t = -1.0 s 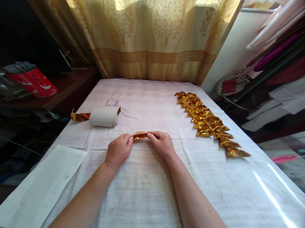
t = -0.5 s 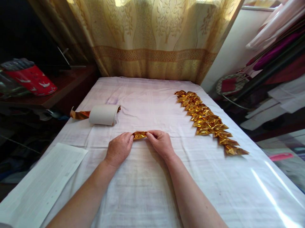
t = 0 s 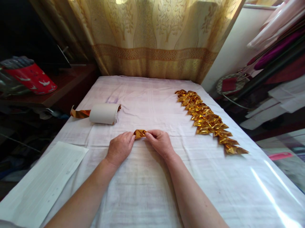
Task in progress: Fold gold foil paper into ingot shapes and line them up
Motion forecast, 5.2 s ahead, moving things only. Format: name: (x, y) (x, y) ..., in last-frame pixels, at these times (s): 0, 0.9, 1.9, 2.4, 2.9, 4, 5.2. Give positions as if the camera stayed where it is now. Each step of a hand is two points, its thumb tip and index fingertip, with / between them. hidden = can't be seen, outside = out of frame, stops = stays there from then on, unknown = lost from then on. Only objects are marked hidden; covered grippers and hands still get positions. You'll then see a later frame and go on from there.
folded gold foil ingot: (140, 134) (182, 131) (207, 138) stops
gold foil sheet with white backing: (104, 113) (104, 113) (104, 113) (104, 113) (105, 112) (149, 142) (139, 148)
left hand: (133, 136)/(132, 139) (137, 137)/(134, 141) (134, 137)/(133, 140) (110, 120)/(99, 110) (107, 118)/(102, 111) (143, 149)/(143, 138) (138, 165)/(140, 155)
right hand: (146, 134)/(143, 135) (191, 131)/(190, 131) (218, 140)/(215, 133) (165, 143)/(160, 142) (165, 142)/(160, 139) (167, 143)/(162, 135) (145, 172)/(144, 157)

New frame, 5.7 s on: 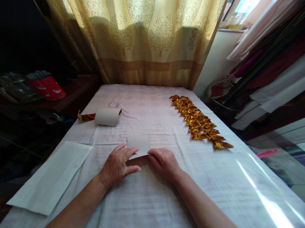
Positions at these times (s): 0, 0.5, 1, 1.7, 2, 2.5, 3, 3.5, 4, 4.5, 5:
left hand: (139, 166)/(138, 151) (131, 147)/(133, 138) (130, 147)/(130, 145) (131, 143)/(130, 140) (131, 142)/(131, 141) (131, 143)/(131, 143) (133, 142)/(135, 143) (137, 150)/(135, 148) (137, 150)/(135, 148) (137, 151)/(135, 148) (140, 154)/(136, 147)
right hand: (150, 155)/(148, 156) (146, 142)/(145, 144) (146, 142)/(146, 140) (147, 143)/(146, 144) (148, 142)/(146, 144) (149, 141)/(147, 144) (151, 140)/(150, 142) (150, 139)/(148, 140) (144, 146)/(141, 147) (138, 152)/(142, 148) (151, 154)/(148, 148)

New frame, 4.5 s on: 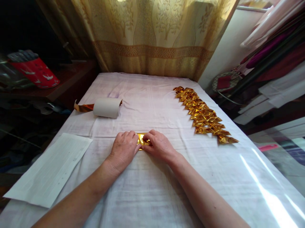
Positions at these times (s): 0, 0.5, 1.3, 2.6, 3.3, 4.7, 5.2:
left hand: (139, 145)/(137, 141) (141, 148)/(137, 141) (133, 148)/(138, 139) (133, 147)/(137, 138) (137, 165)/(142, 151) (138, 149)/(137, 146) (136, 148)/(135, 149)
right hand: (140, 146)/(143, 142) (153, 148)/(150, 141) (153, 147)/(150, 141) (147, 134)/(149, 125) (147, 134)/(148, 125) (149, 149)/(146, 148) (153, 147)/(152, 148)

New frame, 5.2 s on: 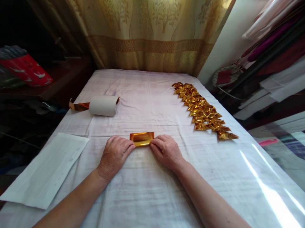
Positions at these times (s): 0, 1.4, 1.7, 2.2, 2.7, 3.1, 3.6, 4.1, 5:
left hand: (134, 146)/(132, 147) (132, 142)/(128, 146) (132, 142)/(128, 146) (132, 142)/(128, 146) (147, 160)/(151, 149) (149, 164)/(150, 147) (143, 162)/(146, 148) (131, 159)/(135, 149) (133, 157)/(136, 149)
right hand: (151, 144)/(150, 146) (152, 140)/(156, 144) (152, 140)/(156, 144) (152, 140)/(154, 139) (151, 140)/(152, 141) (152, 140)/(152, 142) (151, 140)/(152, 141) (152, 140)/(152, 141) (148, 156)/(149, 140)

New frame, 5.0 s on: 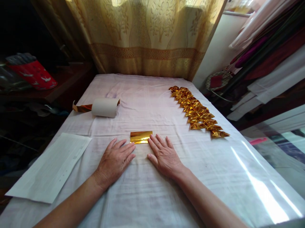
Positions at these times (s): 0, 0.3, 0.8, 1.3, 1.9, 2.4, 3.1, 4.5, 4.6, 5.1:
gold foil sheet with white backing: (141, 137) (141, 136) (141, 136) (140, 135) (141, 137) (141, 137) (141, 137) (144, 142) (144, 145) (142, 143)
left hand: (133, 154)/(136, 147) (148, 156)/(147, 144) (138, 158)/(138, 143) (138, 156)/(138, 143) (136, 156)/(137, 144) (135, 156)/(136, 144) (135, 156)/(136, 143) (130, 151)/(137, 147) stops
right hand: (147, 154)/(148, 139) (147, 154)/(147, 139) (147, 154)/(148, 139) (138, 152)/(137, 138) (156, 143)/(155, 134) (154, 143)/(152, 137) (154, 142)/(150, 137) (151, 145)/(150, 131) (151, 145)/(146, 134) (151, 146)/(145, 145)

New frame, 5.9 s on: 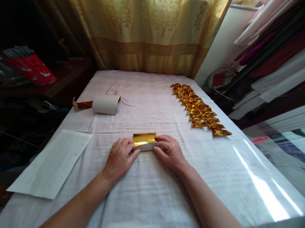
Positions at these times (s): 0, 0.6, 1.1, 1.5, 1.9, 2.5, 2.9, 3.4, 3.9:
gold foil sheet with white backing: (145, 142) (145, 142) (144, 139) (146, 141) (145, 142) (146, 141) (147, 141) (143, 127) (144, 125)
left hand: (137, 149)/(136, 150) (136, 148)/(134, 146) (136, 148)/(134, 146) (142, 152)/(145, 149) (138, 166)/(142, 151) (137, 149)/(137, 145) (138, 147)/(140, 146) (135, 121)/(134, 111) (145, 138)/(144, 126)
right hand: (155, 147)/(154, 149) (159, 146)/(156, 137) (144, 163)/(141, 147) (156, 160)/(153, 145) unknown

